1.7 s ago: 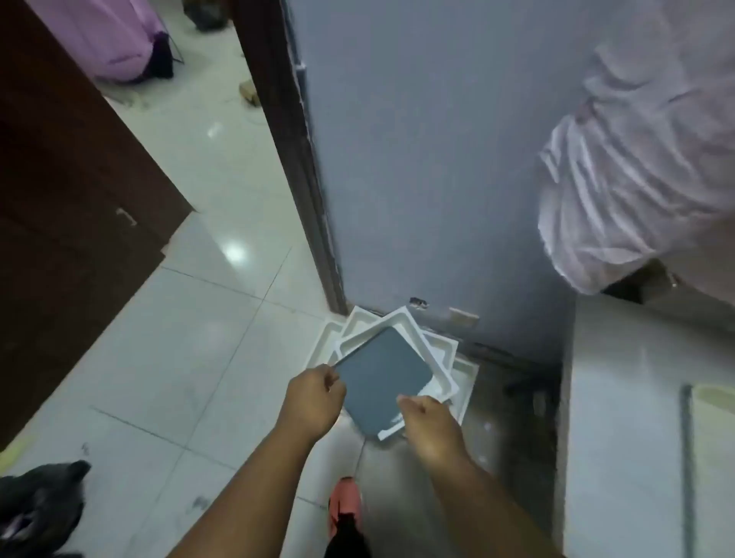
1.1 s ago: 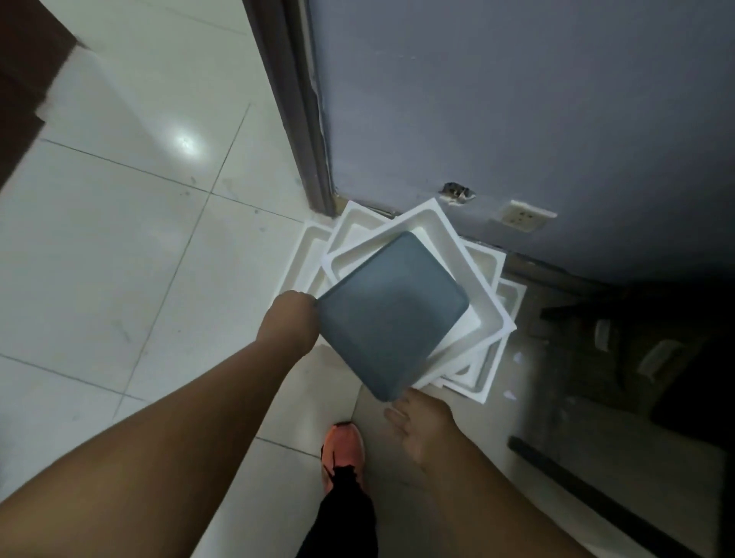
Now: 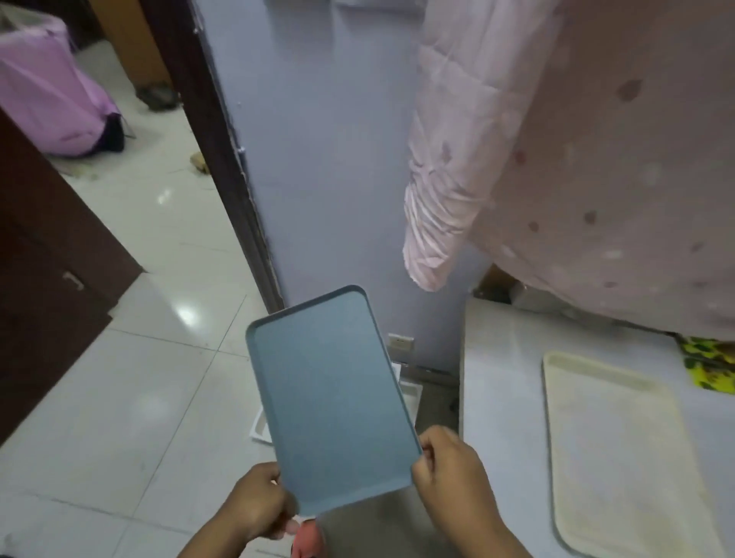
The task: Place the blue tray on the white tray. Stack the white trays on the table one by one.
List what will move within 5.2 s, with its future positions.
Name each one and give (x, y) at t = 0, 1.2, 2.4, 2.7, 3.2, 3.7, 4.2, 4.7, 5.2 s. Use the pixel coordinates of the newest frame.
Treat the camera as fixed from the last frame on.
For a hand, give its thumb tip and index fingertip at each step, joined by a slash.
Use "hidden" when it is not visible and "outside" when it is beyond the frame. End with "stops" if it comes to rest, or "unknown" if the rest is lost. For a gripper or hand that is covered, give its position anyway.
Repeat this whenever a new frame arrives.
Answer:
blue tray: (333, 397) (602, 462) (581, 450) (578, 449) (585, 446) (633, 458) stops
left hand: (283, 518)/(297, 504) outside/(580, 547) (631, 549)/(559, 507) outside/(570, 523) (591, 539)/(540, 518) (346, 520)/outside (265, 421)/(269, 447) (306, 418)/(303, 421) (304, 415)/(304, 417)
right hand: (423, 462)/(425, 460) outside outside outside outside outside (336, 466)/(333, 445) (378, 396)/(386, 391) (380, 382)/(382, 384)

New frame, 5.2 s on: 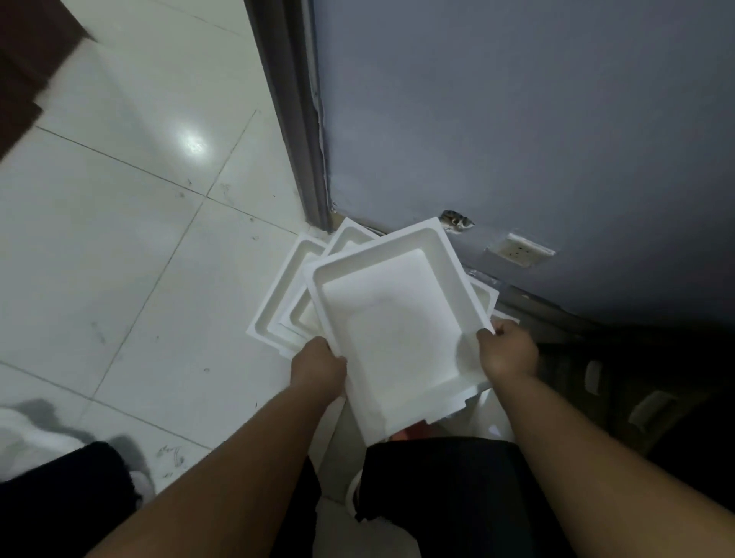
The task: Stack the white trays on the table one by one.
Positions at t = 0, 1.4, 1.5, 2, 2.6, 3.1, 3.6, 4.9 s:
deep white plastic tray: (401, 328) hidden hidden hidden outside outside outside outside

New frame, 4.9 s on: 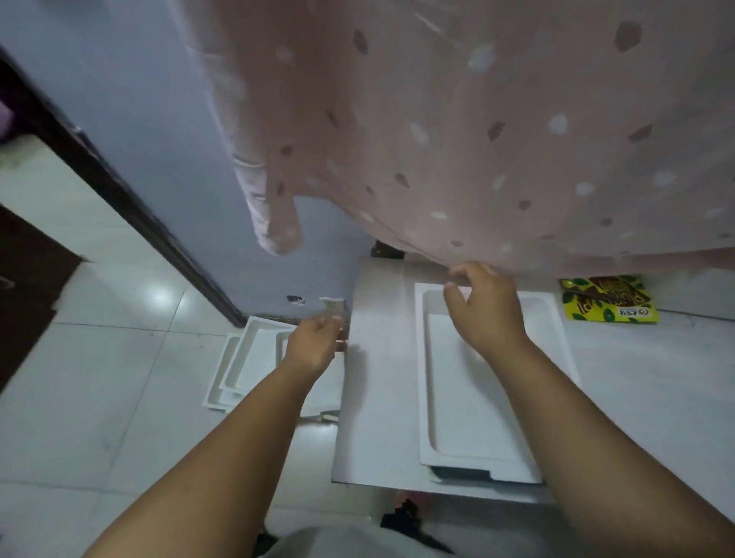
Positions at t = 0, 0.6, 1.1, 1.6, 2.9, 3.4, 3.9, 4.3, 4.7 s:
deep white plastic tray: (322, 385) (322, 385) (322, 385) (315, 372) (209, 326) (191, 250) (390, 291) (499, 334) (471, 359)
left hand: (337, 318)/(348, 330) (94, 393)/(104, 399) (173, 370)/(180, 376) (256, 378)/(258, 386) (59, 289)/(43, 315) outside (134, 271)/(122, 320) (426, 308)/(414, 344) (429, 327)/(430, 355)
right hand: (451, 286)/(452, 277) (172, 394)/(169, 397) (281, 369)/(282, 370) (333, 369)/(338, 374) (214, 303)/(211, 314) (93, 228)/(99, 246) (473, 316)/(459, 343) (684, 342)/(667, 339) (623, 347)/(612, 339)

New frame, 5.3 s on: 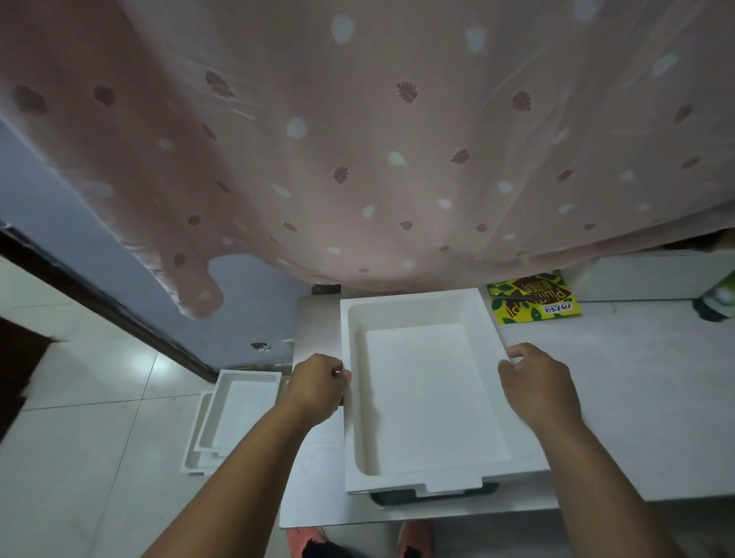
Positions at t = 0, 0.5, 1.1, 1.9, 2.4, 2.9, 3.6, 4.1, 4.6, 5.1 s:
deep white plastic tray: (431, 391) (429, 393) (511, 358) stops
deep white plastic tray: (239, 411) (239, 411) (239, 411) (239, 411) (239, 411) (240, 411) (170, 406) (38, 356) outside (263, 411)
left hand: (338, 372)/(333, 392) (326, 367)/(324, 388) (57, 451)/(74, 459) (40, 470)/(49, 478) (166, 438)/(171, 446) (200, 428)/(200, 430) (101, 447)/(103, 446) outside outside (66, 496)/(58, 503)
right hand: (508, 359)/(506, 355) (480, 346)/(484, 338) (193, 398)/(207, 385) (167, 450)/(159, 456) (227, 430)/(226, 433) (262, 428)/(271, 426) (200, 412)/(208, 411) (87, 367)/(96, 367) (0, 435)/outside outside

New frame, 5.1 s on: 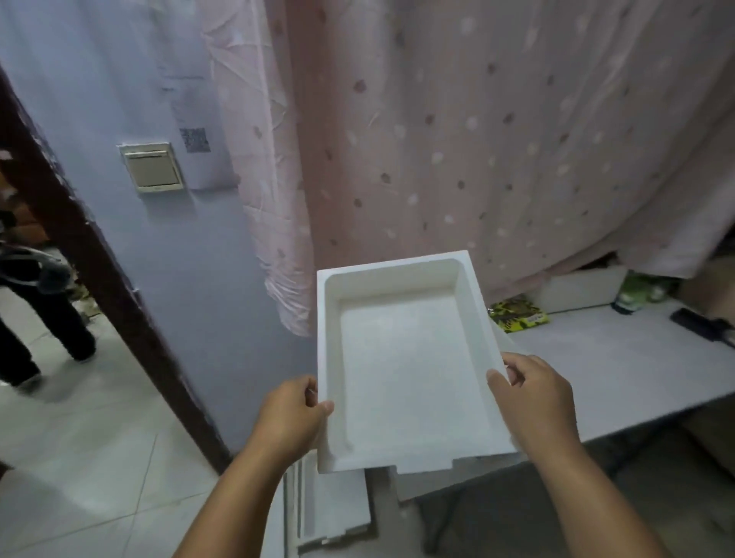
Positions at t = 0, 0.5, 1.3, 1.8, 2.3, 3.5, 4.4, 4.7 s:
deep white plastic tray: (408, 362) (484, 346) (472, 369) (469, 377) (474, 373) stops
left hand: (330, 401)/(325, 406) (448, 369)/(443, 373) (442, 382)/(422, 377) (451, 397)/(438, 387) (403, 408)/(407, 428) (226, 476)/(224, 478) (259, 510)/(262, 514) (292, 507)/(295, 512)
right hand: (495, 370)/(495, 375) (563, 334)/(556, 331) (540, 351)/(534, 345) (531, 360)/(527, 354) (469, 359)/(458, 353) (286, 449)/(287, 442) (318, 499)/(315, 500) (353, 496)/(357, 497)

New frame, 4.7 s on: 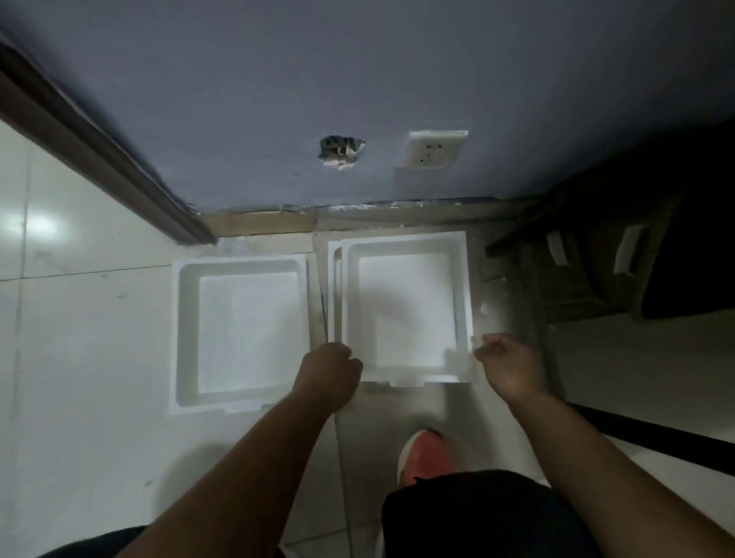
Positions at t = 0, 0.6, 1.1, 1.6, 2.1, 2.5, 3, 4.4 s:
deep white plastic tray: (407, 308) (417, 305) (358, 265) hidden hidden hidden hidden hidden
left hand: (351, 359)/(352, 363) (360, 323)/(358, 333) (74, 364)/(113, 297) unknown
right hand: (478, 356)/(478, 355) (479, 331)/(490, 323) (700, 384)/outside unknown

